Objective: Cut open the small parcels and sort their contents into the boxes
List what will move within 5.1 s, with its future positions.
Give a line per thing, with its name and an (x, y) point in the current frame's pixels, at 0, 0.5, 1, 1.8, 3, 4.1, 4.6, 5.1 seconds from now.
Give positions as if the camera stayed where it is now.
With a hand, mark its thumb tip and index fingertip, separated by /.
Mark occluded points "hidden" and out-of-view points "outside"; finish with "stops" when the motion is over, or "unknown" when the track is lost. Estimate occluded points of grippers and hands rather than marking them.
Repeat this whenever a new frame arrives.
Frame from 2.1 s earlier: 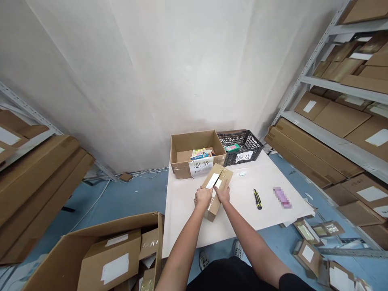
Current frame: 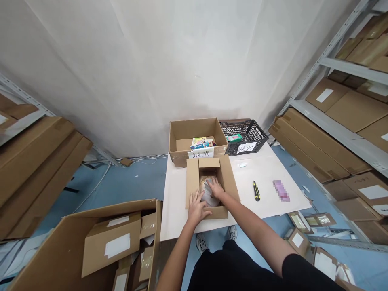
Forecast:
small cardboard parcel: (209, 188) (212, 187) (207, 185) (175, 187) stops
yellow and green packet: (206, 183) (203, 185) (201, 181) hidden (222, 191) (233, 149) (230, 149) (225, 138)
translucent plastic wrap: (209, 196) (209, 199) (208, 193) hidden (244, 192) (244, 192) (244, 192) hidden
left hand: (212, 213)/(207, 211) (214, 212)/(209, 211) (211, 211)/(206, 211) (170, 207)/(172, 201) unknown
right hand: (211, 198)/(206, 181) (206, 192)/(204, 177) (199, 178)/(200, 175) unknown

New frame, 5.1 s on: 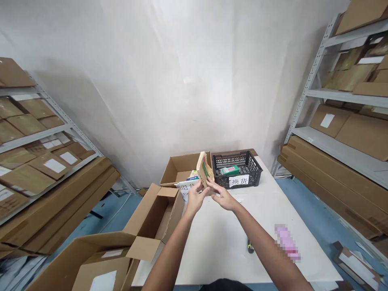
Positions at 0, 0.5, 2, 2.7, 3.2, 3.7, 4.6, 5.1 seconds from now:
small cardboard parcel: (158, 219) (158, 219) (158, 219) (161, 224) (159, 224) (200, 211) hidden hidden
translucent plastic wrap: hidden hidden (231, 251) (171, 197) (159, 234) (198, 223) outside hidden
left hand: (210, 188)/(208, 178) (186, 172)/(186, 168) (213, 236)/(213, 234) (155, 247)/(152, 239) (150, 259)/(151, 258) (182, 242)/(185, 243) outside outside
right hand: (211, 194)/(207, 181) (201, 174)/(202, 169) (240, 256)/(237, 246) (167, 218)/(162, 210) (162, 246)/(162, 236) (203, 247)/(205, 246) unknown

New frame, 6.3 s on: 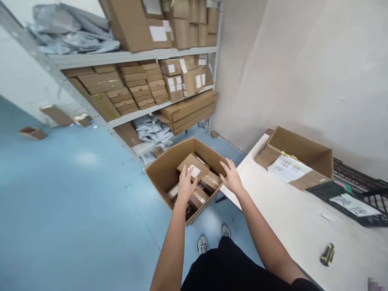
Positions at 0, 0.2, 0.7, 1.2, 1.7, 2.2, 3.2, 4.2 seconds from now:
taped cardboard parcel with white label: (194, 167) (194, 167) (193, 164) (194, 167) (192, 168) (193, 170) (244, 164) (282, 187)
left hand: (196, 178)/(195, 168) (185, 176)/(182, 168) (194, 160)/(189, 156) (193, 157)/(190, 155) (194, 158)/(192, 157) (191, 168)/(187, 164) (242, 168)/(246, 164) (295, 212)/(283, 190)
right hand: (222, 174)/(221, 162) (209, 166)/(206, 156) (203, 153)/(199, 146) (206, 160)/(202, 153) (195, 153)/(195, 149) (196, 163)/(192, 157) (259, 172)/(260, 162) (307, 218)/(314, 207)

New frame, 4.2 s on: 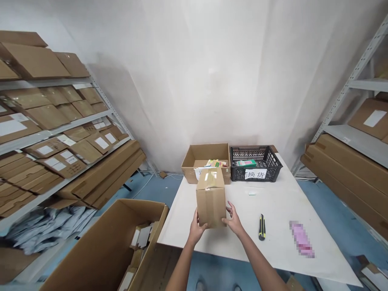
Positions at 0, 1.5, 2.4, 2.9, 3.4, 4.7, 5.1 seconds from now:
taped cardboard parcel with white label: (211, 197) (224, 199) (224, 201) (223, 201) (225, 201) (220, 197) (220, 197)
black and yellow utility knife: (262, 227) (262, 225) (219, 182) (221, 186) (236, 214) (250, 196) (251, 202)
left hand: (208, 222)/(198, 206) (216, 210)/(217, 190) (221, 214)/(219, 191) (221, 215)/(219, 191) (221, 215)/(221, 192) (231, 204)/(227, 193) (230, 204)/(227, 192)
right hand: (223, 218)/(227, 202) (263, 228)/(267, 225) (220, 186)/(218, 179) (221, 191)/(220, 184) (240, 220)/(235, 210) (250, 191)/(250, 193) (246, 195)/(249, 201)

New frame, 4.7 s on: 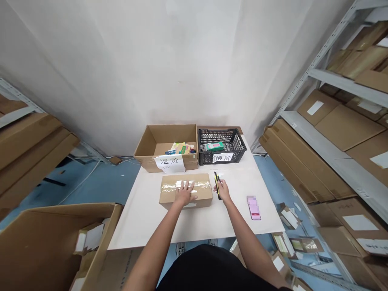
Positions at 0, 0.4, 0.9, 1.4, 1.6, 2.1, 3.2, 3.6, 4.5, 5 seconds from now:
black and yellow utility knife: (217, 184) (218, 190) (219, 195) (220, 202) (220, 204) (217, 195) (216, 200) (214, 172) (198, 171) (223, 193)
left hand: (197, 196)/(193, 183) (196, 195)/(193, 183) (197, 198)/(193, 186) (196, 200)/(193, 188) (196, 200)/(193, 188) (193, 209)/(193, 190) (179, 189)/(178, 179) (183, 205)/(178, 195) (185, 213)/(186, 195) (195, 206)/(199, 184)
right hand: (217, 180)/(217, 181) (213, 184)/(216, 190) (215, 191)/(219, 196) (216, 197)/(219, 203) (217, 199)/(220, 205) (215, 191)/(217, 196) (209, 202)/(216, 204) (206, 174)/(215, 174) (196, 178)/(199, 171) (221, 189)/(222, 191)

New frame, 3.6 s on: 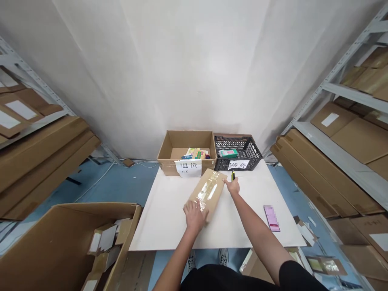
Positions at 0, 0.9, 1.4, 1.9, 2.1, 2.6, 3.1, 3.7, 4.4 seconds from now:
taped cardboard parcel with white label: (206, 196) (207, 195) (214, 193) (221, 194) stops
black and yellow utility knife: (233, 177) (218, 176) (243, 199) (251, 197) (252, 197) (255, 204) (260, 209) (253, 200) (256, 201)
left hand: (206, 208)/(199, 198) (208, 216)/(207, 198) (217, 210)/(219, 189) (235, 209)/(224, 191) (236, 210)/(224, 191) (236, 213)/(224, 193) (233, 214)/(226, 195) stops
right hand: (225, 179)/(233, 179) (216, 183)/(219, 175) (242, 194)/(242, 197) (248, 193)/(250, 200) (249, 194)/(250, 201) (250, 199)/(254, 206) (250, 201)/(256, 208) (250, 199)/(253, 205) (250, 196)/(255, 203)

